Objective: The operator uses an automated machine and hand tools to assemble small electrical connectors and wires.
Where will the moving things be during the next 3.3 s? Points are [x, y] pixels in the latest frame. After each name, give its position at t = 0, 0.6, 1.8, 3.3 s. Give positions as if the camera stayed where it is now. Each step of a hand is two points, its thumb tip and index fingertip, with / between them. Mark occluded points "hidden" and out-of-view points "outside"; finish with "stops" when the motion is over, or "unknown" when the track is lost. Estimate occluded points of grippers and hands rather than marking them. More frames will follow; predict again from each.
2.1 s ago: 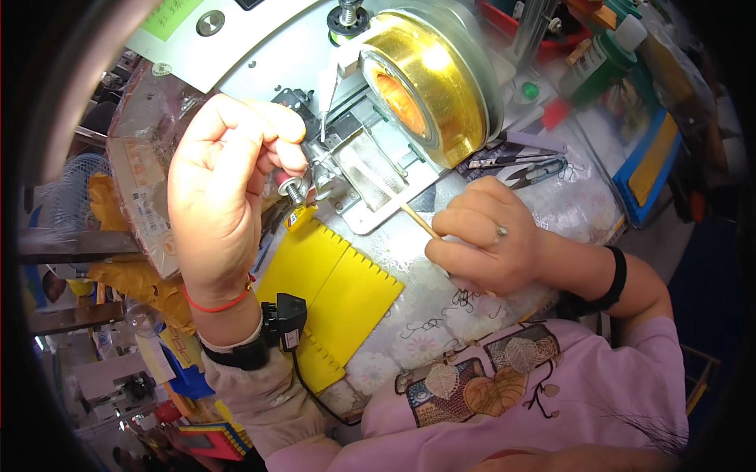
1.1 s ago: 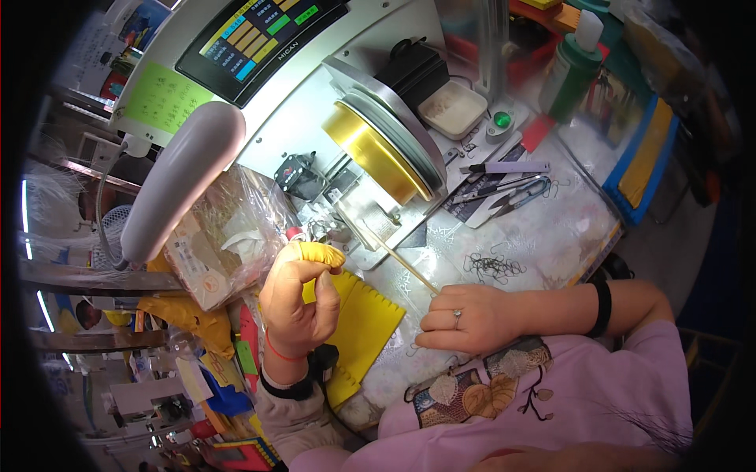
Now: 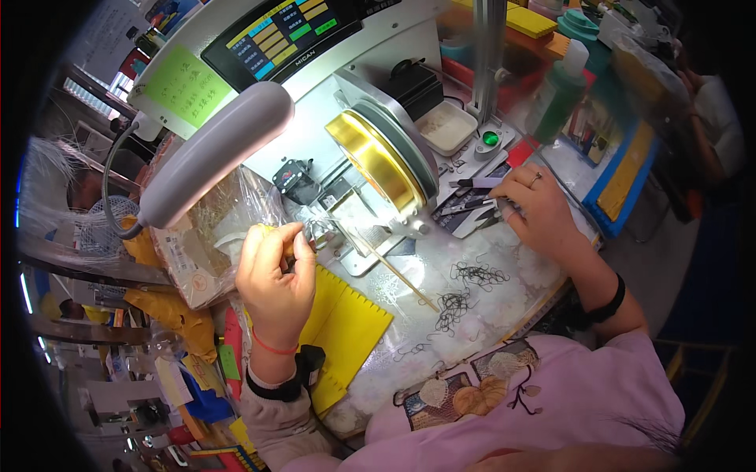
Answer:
blue-grey thread snips: [499, 212] [519, 228] [541, 194] hidden
left hand: [297, 239]/[297, 227] [299, 239]/[298, 234] [286, 242]/[286, 252] [309, 237]/[296, 204]
right hand: [506, 213]/[497, 200] [521, 236]/[518, 222] [549, 176]/[533, 164] [374, 306]/[365, 313]

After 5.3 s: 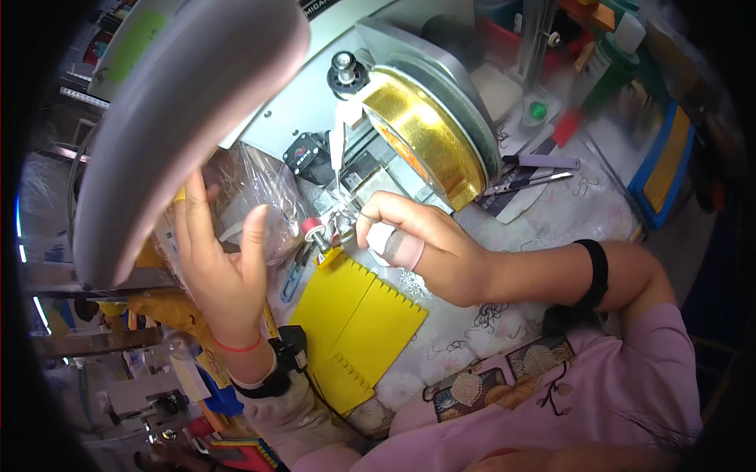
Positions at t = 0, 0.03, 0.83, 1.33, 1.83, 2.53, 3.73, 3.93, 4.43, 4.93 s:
blue-grey thread snips: hidden hidden [384, 182] [401, 216] [389, 233] [484, 239] stops
small white glue bottle: [628, 33] [628, 33] [628, 33] [628, 33] [628, 33] [619, 32] [646, 127] [682, 41] [622, 31] [622, 31]
long metal tweezers: [529, 182] [529, 182] [529, 182] [529, 182] [529, 182] [529, 182] [529, 182] [529, 182] [529, 182] [568, 181]
small black hook with line: hidden hidden hidden [358, 229] [361, 230] [407, 259] [399, 246] [389, 256] hidden hidden
left hand: [252, 201]/[198, 150] [239, 204]/[195, 157] [319, 215]/[304, 199] [359, 244]/[360, 242] [368, 245]/[361, 246] [389, 263]/[391, 258] [388, 266]/[389, 257] [382, 269]/[380, 264] [400, 277]/[403, 279] [388, 291]/[395, 295]
right hand: [370, 235]/[371, 243] [363, 234]/[365, 235] [352, 196]/[351, 197] [392, 231]/[387, 223] [406, 259]/[379, 231] [608, 44]/[621, 30] [682, 118]/[616, 48] unknown

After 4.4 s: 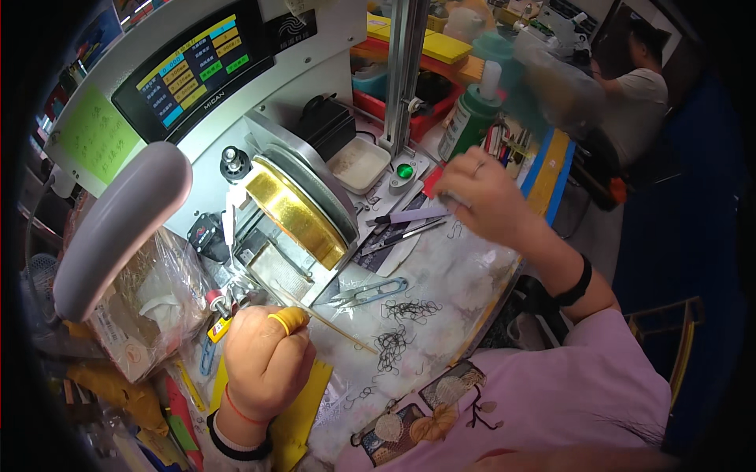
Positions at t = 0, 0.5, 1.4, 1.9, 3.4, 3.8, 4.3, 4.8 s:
long metal tweezers: [405, 235] [440, 227] [411, 346] [404, 323] hidden hidden hidden hidden
small black hook with line: hidden hidden hidden hidden [397, 436] outside hidden hidden
left hand: [298, 336]/[300, 337] [290, 350]/[295, 351] [311, 342]/[307, 339] [273, 319]/[266, 316] [390, 444]/[384, 450] outside unknown
right hand: [454, 192]/[448, 176] [462, 227]/[455, 215] [356, 353]/[334, 325] [388, 301]/[369, 305] [432, 424]/[422, 414] outside [288, 431]/[250, 428] [303, 455]/[228, 444]

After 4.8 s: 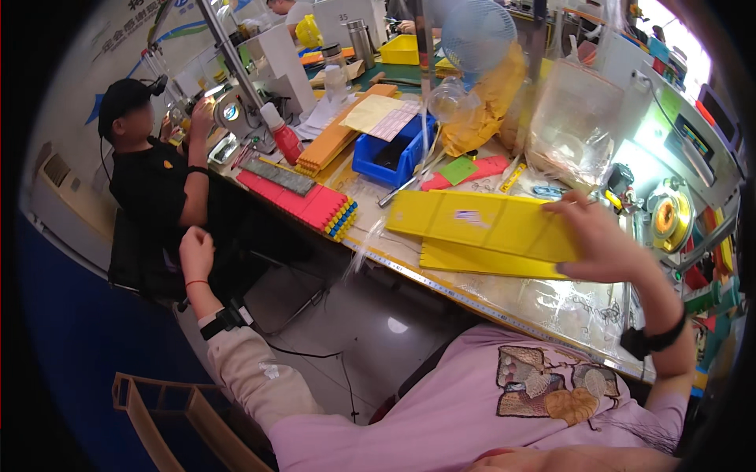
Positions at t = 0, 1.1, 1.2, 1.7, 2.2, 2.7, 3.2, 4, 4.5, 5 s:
narrow yellow foam board with sticker: [487, 224] [318, 197] [315, 199] [313, 197] [314, 183] stops
left hand: [203, 235]/[201, 237] [275, 219]/[270, 218] [273, 213]/[269, 213] [275, 204]/[270, 199] [311, 268]/[316, 257] [525, 246]/[541, 221] [622, 219]/[637, 212] [609, 208]/[620, 207] stops
right hand: [566, 269]/[554, 209] [359, 250]/[346, 198] [357, 253]/[344, 201] [348, 249]/[340, 200] [375, 250]/[359, 192] [566, 346]/[563, 342] [706, 199]/[706, 188] [685, 171]/[686, 162] stops

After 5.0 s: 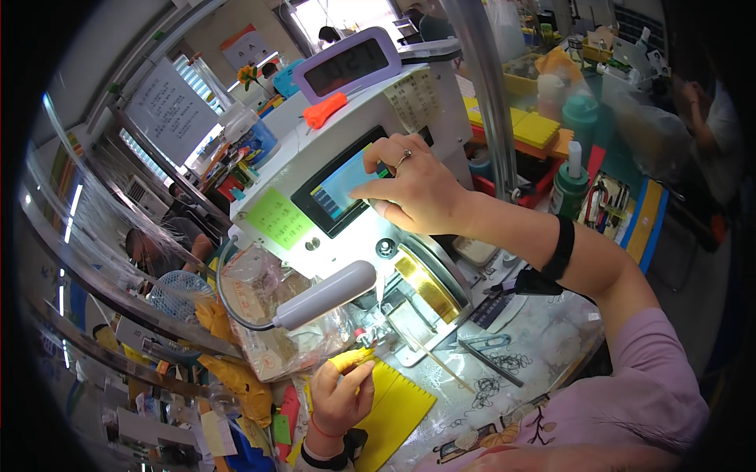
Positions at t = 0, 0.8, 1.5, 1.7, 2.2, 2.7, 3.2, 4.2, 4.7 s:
left hand: [365, 371]/[370, 365] [366, 372]/[370, 365] [366, 372]/[370, 365] [366, 372]/[370, 366] [367, 379]/[372, 372] outside outside outside outside
right hand: [380, 202]/[364, 201] [402, 188]/[394, 184] [408, 178]/[402, 174] [407, 185]/[395, 182] [409, 174]/[396, 168] [520, 239]/[503, 199] outside outside outside

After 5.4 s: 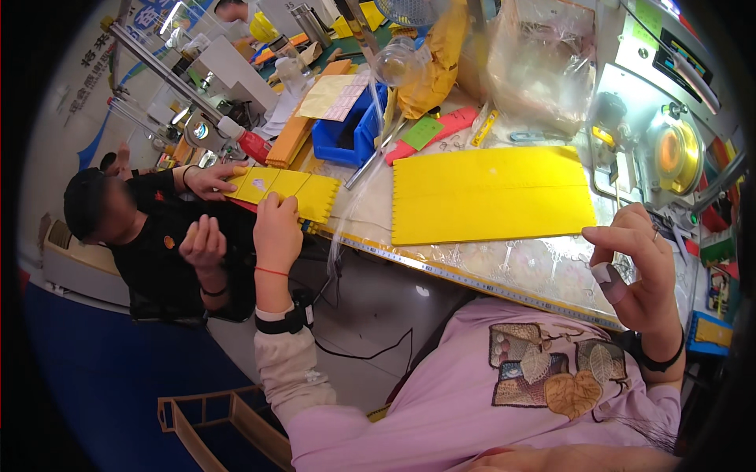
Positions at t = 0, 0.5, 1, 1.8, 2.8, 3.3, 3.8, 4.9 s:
small black hook with line: hidden hidden hidden [292, 208] [299, 194] [300, 193] [290, 216] hidden
left hand: [294, 215]/[293, 211] [286, 220]/[287, 204] [285, 226]/[294, 208] [300, 228]/[270, 216] [298, 204]/[303, 204] [298, 204]/[301, 202] [289, 268]/[268, 259] [569, 237]/[555, 234]
right hand: [601, 268]/[591, 236] [606, 270]/[595, 243] [552, 259]/[525, 237] [326, 209]/[322, 200] [336, 186]/[330, 186] unknown

